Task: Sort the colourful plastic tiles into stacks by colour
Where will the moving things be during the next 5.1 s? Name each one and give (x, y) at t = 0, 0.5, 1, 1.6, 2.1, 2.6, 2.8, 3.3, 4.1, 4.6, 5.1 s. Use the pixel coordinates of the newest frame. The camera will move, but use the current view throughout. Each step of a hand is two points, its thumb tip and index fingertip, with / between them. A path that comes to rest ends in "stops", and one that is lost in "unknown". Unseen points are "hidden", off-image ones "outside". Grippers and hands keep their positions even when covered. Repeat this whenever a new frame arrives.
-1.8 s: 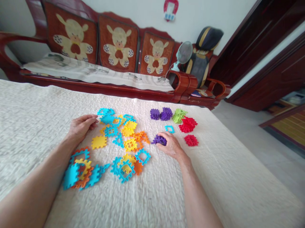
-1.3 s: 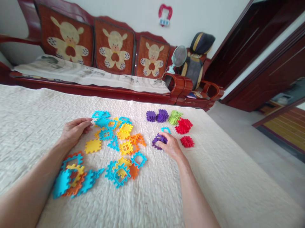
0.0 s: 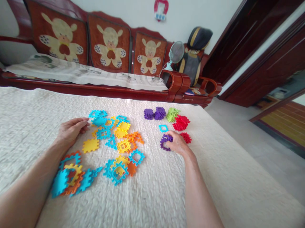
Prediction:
purple square frame tile: (166, 142) (152, 137) (166, 144) (165, 133) (148, 112) (148, 112) (141, 112) (136, 116) stops
right hand: (168, 142)/(164, 135) (152, 140)/(149, 134) (168, 150)/(165, 142) (163, 138)/(163, 128) (151, 114)/(147, 109) (150, 114)/(148, 109) (143, 116)/(140, 110) (138, 120)/(135, 113) (155, 146)/(155, 140) (159, 142)/(158, 137) (152, 133)/(154, 134)

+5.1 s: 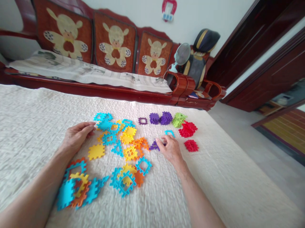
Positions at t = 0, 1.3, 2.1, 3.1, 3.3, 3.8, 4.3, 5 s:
purple triangle tile: (161, 142) (159, 145) (159, 143) (155, 147) (158, 147) (161, 122) (156, 117) (155, 118)
right hand: (158, 140)/(160, 140) (159, 148)/(155, 143) (159, 141)/(157, 137) (154, 145)/(152, 145) (155, 151)/(154, 145) (161, 128)/(158, 122) (157, 117)/(155, 114) (161, 118)/(156, 112)

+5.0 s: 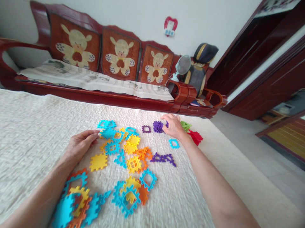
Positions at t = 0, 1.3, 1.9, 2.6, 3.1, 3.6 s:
purple triangle tile: (170, 159) (171, 153) (160, 124) (160, 125) hidden hidden
purple triangle tile: (156, 158) (156, 158) (156, 158) (156, 158) (158, 158) (165, 126)
right hand: (165, 126)/(161, 120) (172, 156)/(170, 150) (161, 124)/(158, 119) (163, 149)/(157, 141) (161, 163)/(156, 156) (162, 128)/(161, 122)

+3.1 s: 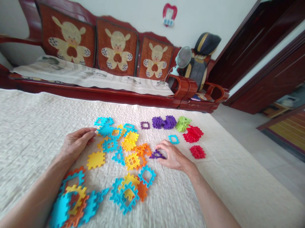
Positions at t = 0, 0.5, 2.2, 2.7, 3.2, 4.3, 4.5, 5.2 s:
purple triangle tile: (157, 155) (164, 121) (171, 130) hidden hidden hidden hidden hidden
bunch of blue, yellow and orange tiles: (75, 201) (75, 201) (75, 201) (74, 199) (83, 190) (96, 171) (103, 163) (105, 163)
left hand: (96, 131)/(96, 130) (96, 131)/(96, 130) (69, 164)/(73, 157) (53, 203)/(68, 190) (60, 199)/(71, 190) (101, 180)/(91, 166) (104, 173)/(100, 159) (77, 186)/(78, 176)
right hand: (161, 159)/(155, 152) (161, 124)/(160, 117) (168, 187)/(163, 187) (168, 189)/(162, 183) stops

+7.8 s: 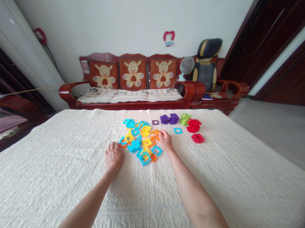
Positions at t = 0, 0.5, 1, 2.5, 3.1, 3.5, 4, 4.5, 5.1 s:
orange triangle tile: (156, 132) (159, 131) (161, 132) (161, 134) (160, 133) (160, 134) (160, 138) (157, 138) (157, 138)
blue square frame tile: (157, 151) (157, 151) (157, 151) (157, 151) (157, 151) (157, 151) (157, 151) (156, 150) (170, 140)
left hand: (120, 148)/(121, 147) (120, 148)/(121, 147) (120, 148)/(120, 147) (120, 147)/(121, 145) (119, 143)/(122, 140) stops
right hand: (160, 133)/(158, 132) (163, 133)/(162, 131) (162, 134)/(162, 134) (165, 136)/(162, 134) (165, 135)/(162, 134) (164, 136)/(159, 130) (164, 139)/(159, 133) (164, 154)/(154, 147) (172, 140)/(170, 135)

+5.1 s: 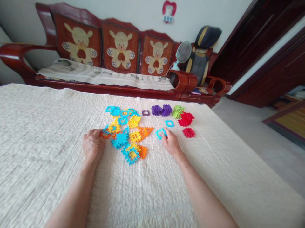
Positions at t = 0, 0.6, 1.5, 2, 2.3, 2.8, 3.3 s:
right hand: (164, 134)/(162, 128) (167, 133)/(163, 127) (157, 140)/(156, 132) (168, 125)/(171, 121) (168, 127)/(170, 119) (169, 128)/(171, 122) (152, 137)/(158, 129)

